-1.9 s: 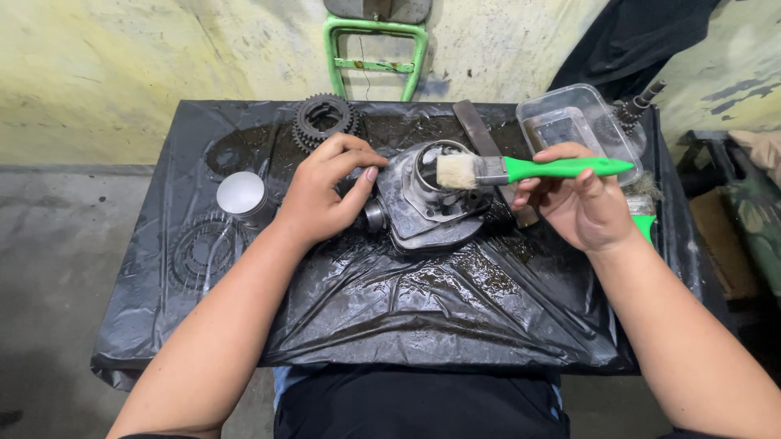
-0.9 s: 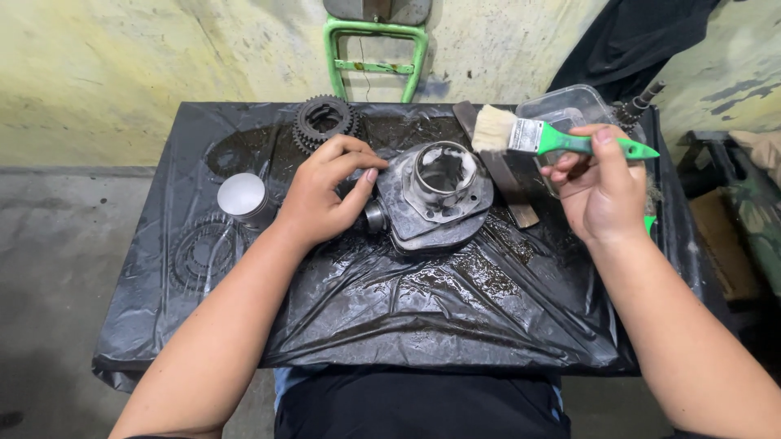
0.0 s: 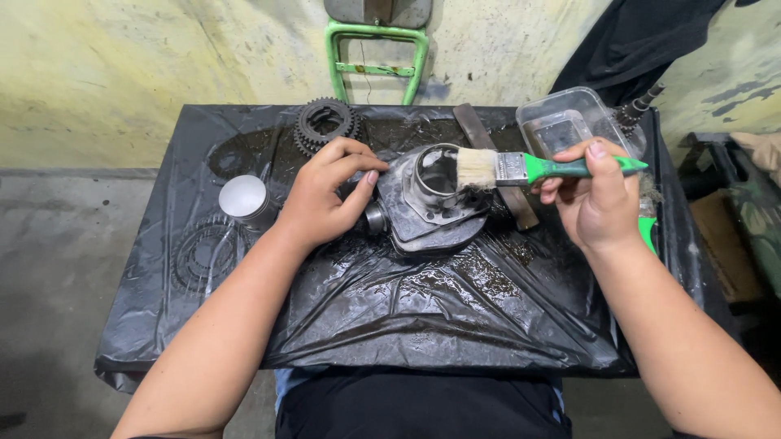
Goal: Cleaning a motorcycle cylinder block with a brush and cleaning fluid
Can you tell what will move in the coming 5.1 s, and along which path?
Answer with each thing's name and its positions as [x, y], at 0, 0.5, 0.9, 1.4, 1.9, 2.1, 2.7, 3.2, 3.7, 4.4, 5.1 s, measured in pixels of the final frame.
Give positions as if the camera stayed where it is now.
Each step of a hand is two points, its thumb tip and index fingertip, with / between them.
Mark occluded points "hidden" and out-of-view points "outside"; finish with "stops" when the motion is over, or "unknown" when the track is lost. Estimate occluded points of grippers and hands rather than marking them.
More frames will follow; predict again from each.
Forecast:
green-handled paintbrush with pale bristles: [541, 168] [561, 165] [545, 132] [528, 157] [532, 151] [537, 153] [546, 134] [541, 147] [547, 175] [517, 153] [515, 157]
right hand: [591, 146]/[561, 161] [621, 132]/[583, 156] [583, 149]/[571, 133] [557, 171]/[553, 160] [564, 163]/[551, 145] [578, 154]/[554, 146] [611, 139]/[565, 131] [576, 144]/[566, 145] [593, 165]/[566, 172] [542, 160]/[522, 154] [545, 152]/[522, 155]

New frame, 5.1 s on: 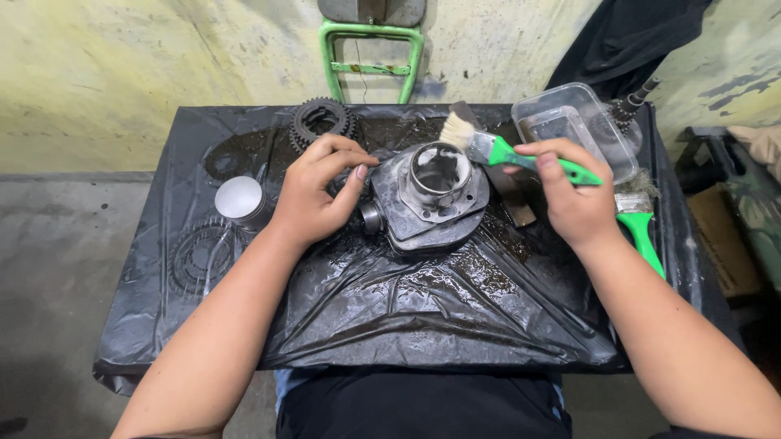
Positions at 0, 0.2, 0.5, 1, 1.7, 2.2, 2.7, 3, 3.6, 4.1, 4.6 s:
green-handled paintbrush with pale bristles: [510, 154] [536, 164] [556, 182] [504, 220] [509, 219] [516, 213] [549, 163] [533, 153] [521, 158] [550, 188] [526, 211]
right hand: [540, 148]/[517, 152] [584, 146]/[546, 162] [618, 141]/[571, 173] [551, 203]/[511, 214] [536, 200]/[514, 210] [556, 173]/[528, 199] [597, 128]/[568, 157] [565, 134]/[546, 146] [557, 145]/[533, 156] [611, 146]/[570, 179] [583, 174]/[534, 201]

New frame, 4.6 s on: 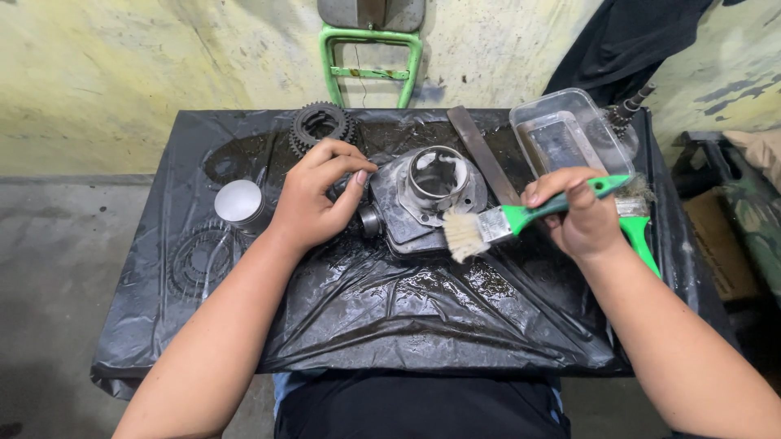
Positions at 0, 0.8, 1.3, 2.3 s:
green-handled paintbrush with pale bristles: [524, 215] [548, 170] [520, 144] [511, 150]
right hand: [579, 178]/[531, 205] [585, 141]/[568, 159] [560, 154]/[536, 137] [557, 159]/[530, 144]

